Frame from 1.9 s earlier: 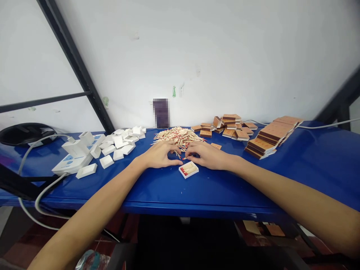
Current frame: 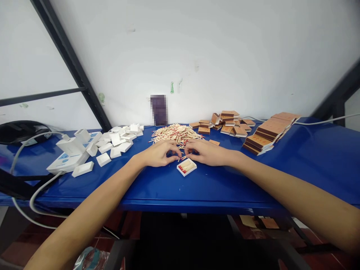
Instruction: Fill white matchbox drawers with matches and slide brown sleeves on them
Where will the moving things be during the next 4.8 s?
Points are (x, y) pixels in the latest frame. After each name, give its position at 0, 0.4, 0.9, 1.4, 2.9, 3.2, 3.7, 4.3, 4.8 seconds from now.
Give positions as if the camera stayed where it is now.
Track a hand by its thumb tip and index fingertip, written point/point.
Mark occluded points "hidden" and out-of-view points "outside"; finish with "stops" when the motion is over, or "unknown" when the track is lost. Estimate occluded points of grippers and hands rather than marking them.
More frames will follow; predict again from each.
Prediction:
left hand: (179, 159)/(183, 160) (180, 159)/(179, 159) (182, 154)/(177, 156) (172, 151)/(178, 151) (174, 148)/(176, 150) (175, 152)/(176, 153) (176, 153)/(176, 154) (183, 153)/(181, 155) (184, 156)/(182, 156)

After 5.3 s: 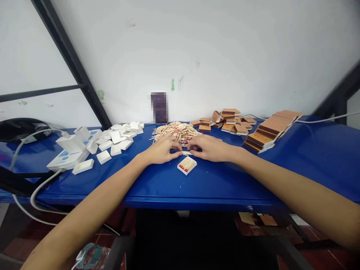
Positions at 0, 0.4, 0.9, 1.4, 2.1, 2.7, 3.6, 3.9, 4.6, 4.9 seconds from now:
small bunch of red-tipped matches: (187, 153) (186, 153) (184, 153) (184, 152) (180, 151) (184, 152) (182, 151) (184, 148) (184, 158) (186, 160)
left hand: (183, 154)/(182, 154) (183, 153)/(181, 154) (183, 153)/(181, 153) (183, 153)/(180, 153) (179, 152)/(179, 153) (182, 152)/(180, 153) (182, 151)/(179, 153) (184, 149)/(179, 151) (180, 152)/(176, 156) (181, 161)/(170, 162)
right hand: (192, 153)/(191, 154) (195, 154)/(191, 154) (186, 154)/(187, 154) (186, 153)/(187, 154) (193, 167)/(190, 159) (186, 152)/(186, 153) (184, 151)/(188, 153) (186, 149)/(190, 151) (190, 160)/(196, 159) (196, 157)/(200, 159)

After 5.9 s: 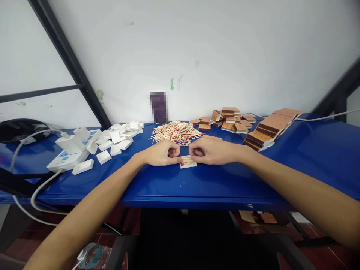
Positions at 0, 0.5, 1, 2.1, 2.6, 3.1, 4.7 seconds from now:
white matchbox drawer: (188, 162) (188, 161) (184, 155) hidden hidden hidden hidden
brown matchbox sleeve: hidden hidden (199, 153) (187, 155) (258, 120) (260, 131) hidden
white matchbox drawer: (125, 144) (125, 144) (125, 144) (125, 144) (126, 144) (126, 143) (187, 173)
small bunch of red-tipped matches: (187, 160) (187, 160) (184, 154) hidden hidden hidden hidden
left hand: (183, 162)/(172, 160) (187, 172)/(184, 157) (182, 162)/(177, 156) (188, 167)/(190, 144) (159, 137)/(157, 134) (127, 146)/(127, 141) (168, 137)/(172, 142)
right hand: (194, 159)/(196, 160) (204, 144)/(213, 142) (204, 158)/(202, 151) (189, 163)/(180, 157) (248, 131)/(241, 123) (257, 134)/(261, 133) unknown

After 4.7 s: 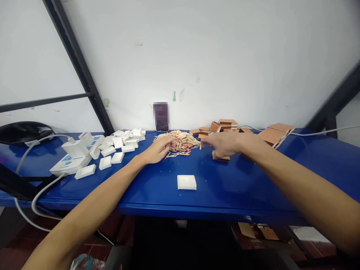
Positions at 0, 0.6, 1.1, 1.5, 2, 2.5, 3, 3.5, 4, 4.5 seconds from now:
small bunch of red-tipped matches: hidden hidden (182, 157) (184, 159) (185, 158) (185, 160) (184, 161) (184, 165) stops
left hand: (170, 145)/(173, 150) (176, 154)/(180, 153) (177, 157)/(180, 158) (179, 156)/(181, 158) (177, 155)/(181, 156) (184, 159)/(184, 161) (177, 161)/(173, 159) (177, 160)/(183, 161) (179, 163)/(183, 164) (181, 163)/(181, 164)

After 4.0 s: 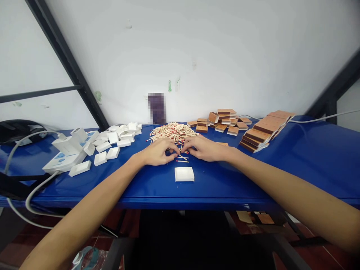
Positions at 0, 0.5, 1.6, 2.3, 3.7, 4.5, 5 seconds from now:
left hand: (176, 156)/(181, 157) (178, 156)/(178, 157) (180, 161)/(179, 156) (165, 147)/(170, 148) (164, 150)/(171, 149) (165, 150)/(168, 150) (176, 146)/(179, 146)
right hand: (190, 150)/(182, 156) (186, 151)/(181, 155) (181, 155)/(182, 154) (189, 150)/(192, 150) (181, 148)/(174, 148) (180, 149)/(178, 151) (183, 151)/(181, 153)

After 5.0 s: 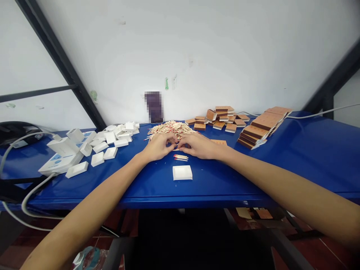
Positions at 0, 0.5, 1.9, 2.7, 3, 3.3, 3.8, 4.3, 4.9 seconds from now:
small bunch of red-tipped matches: (181, 157) (181, 157) (179, 154) (177, 150) (177, 150) (180, 149) (181, 149) stops
left hand: (174, 145)/(177, 145) (174, 146)/(180, 146) (180, 155)/(176, 154) (175, 152)/(172, 154) stops

